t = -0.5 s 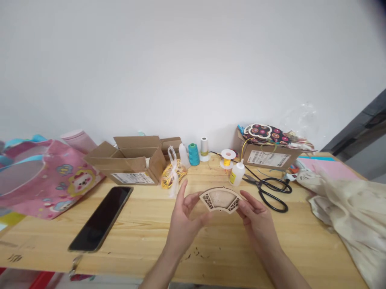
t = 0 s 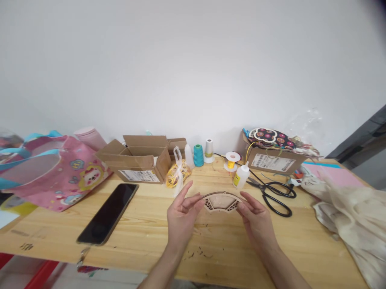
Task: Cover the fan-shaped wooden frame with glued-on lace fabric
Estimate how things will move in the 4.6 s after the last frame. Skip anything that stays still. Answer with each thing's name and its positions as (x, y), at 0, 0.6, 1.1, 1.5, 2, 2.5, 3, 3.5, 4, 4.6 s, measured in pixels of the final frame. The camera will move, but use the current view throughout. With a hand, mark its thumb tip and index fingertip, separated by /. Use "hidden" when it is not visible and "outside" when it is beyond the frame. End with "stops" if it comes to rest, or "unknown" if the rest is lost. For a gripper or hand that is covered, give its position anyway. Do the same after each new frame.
fan-shaped wooden frame: (221, 201) (217, 199) (219, 199) (221, 207) stops
left hand: (203, 200)/(187, 181) (211, 190)/(201, 172) (206, 181)/(208, 178) (194, 179)/(195, 180) (192, 176)/(192, 181) (199, 183)/(200, 181) stops
right hand: (239, 202)/(240, 192) (227, 193)/(226, 181) (230, 193)/(229, 184) (230, 196)/(228, 192) (264, 231)/(261, 222) (265, 237)/(263, 230) stops

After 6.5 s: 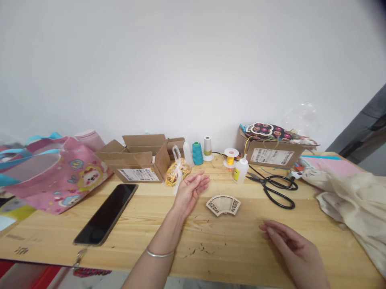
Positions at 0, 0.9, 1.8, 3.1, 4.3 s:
left hand: (201, 177)/(203, 171) (210, 179)/(225, 175) (212, 181)/(226, 175) (205, 177)/(226, 172) (208, 180)/(226, 176)
right hand: (268, 229)/(265, 224) (223, 178)/(223, 181) (226, 178)/(225, 183) (227, 180)/(224, 183) (228, 179)/(224, 180)

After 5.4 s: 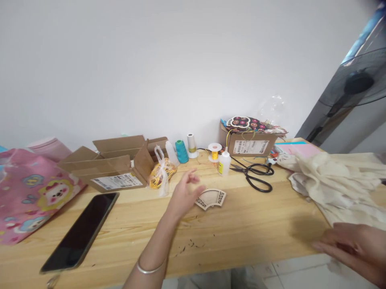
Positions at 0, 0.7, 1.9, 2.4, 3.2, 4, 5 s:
fan-shaped wooden frame: (210, 197) (208, 185) (210, 190) (209, 188) (209, 180) (211, 178) (205, 191)
left hand: (203, 185)/(196, 170) (204, 195)/(203, 168) (211, 188)/(214, 187) (205, 182)/(205, 180) (205, 183)/(204, 182) (209, 189)/(196, 165) (212, 200)/(210, 188)
right hand: (312, 241)/(328, 251) (214, 184)/(212, 176) (215, 185)/(213, 187) (213, 183)/(212, 186) (213, 185)/(211, 178) (216, 178)/(215, 177) (214, 183)/(211, 181)

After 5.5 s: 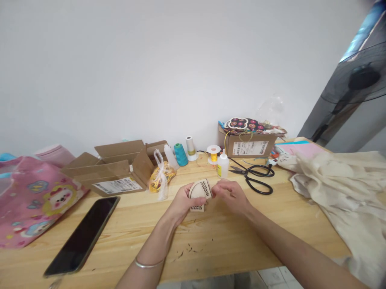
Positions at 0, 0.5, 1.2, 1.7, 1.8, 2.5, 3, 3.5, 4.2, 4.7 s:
fan-shaped wooden frame: (200, 194) (201, 196) (200, 198) (197, 196) (197, 195) (193, 190) (192, 190) (197, 195) (201, 205) (203, 198)
left hand: (208, 201)/(207, 188) (212, 203)/(208, 194) (200, 187)/(199, 183) (195, 182)/(194, 182) (195, 182)/(193, 182) (196, 185)/(195, 181) (195, 183)/(193, 179) (203, 190)/(200, 181) (201, 188)/(201, 186) (212, 199)/(210, 188)
right hand: (212, 187)/(212, 198) (209, 194)/(211, 200) (208, 193)/(206, 192) (206, 194)/(205, 202) (205, 198)/(206, 205) (206, 200)/(205, 199) (210, 189)/(212, 202) (210, 187)/(208, 186) (208, 195)/(211, 202) (210, 189)/(209, 191)

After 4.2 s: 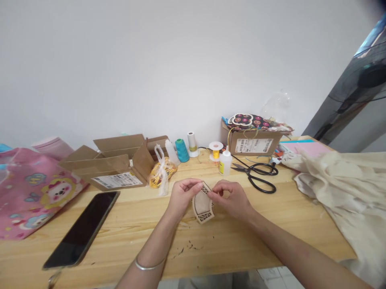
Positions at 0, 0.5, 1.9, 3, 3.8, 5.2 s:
fan-shaped wooden frame: (202, 202) (205, 195) (198, 192) stops
black scissors: (254, 173) (254, 173) (239, 194) (229, 198) stops
left hand: (203, 185)/(203, 182) (214, 196)/(212, 185) (202, 184)/(201, 181) (202, 185)/(203, 182) stops
right hand: (210, 192)/(213, 199) (212, 185)/(211, 188) (229, 198)/(226, 184) (220, 199)/(219, 187) (223, 195)/(223, 192) (221, 196)/(221, 192)

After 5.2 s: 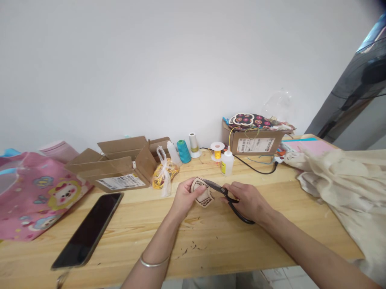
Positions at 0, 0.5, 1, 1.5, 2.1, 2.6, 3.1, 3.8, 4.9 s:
left hand: (206, 187)/(205, 185) (206, 187)/(206, 185) (203, 183)/(202, 182) (204, 185)/(202, 183) (204, 184)/(203, 182) (206, 186)/(205, 184) (206, 186)/(206, 185) (213, 193)/(214, 187) (208, 188)/(208, 184)

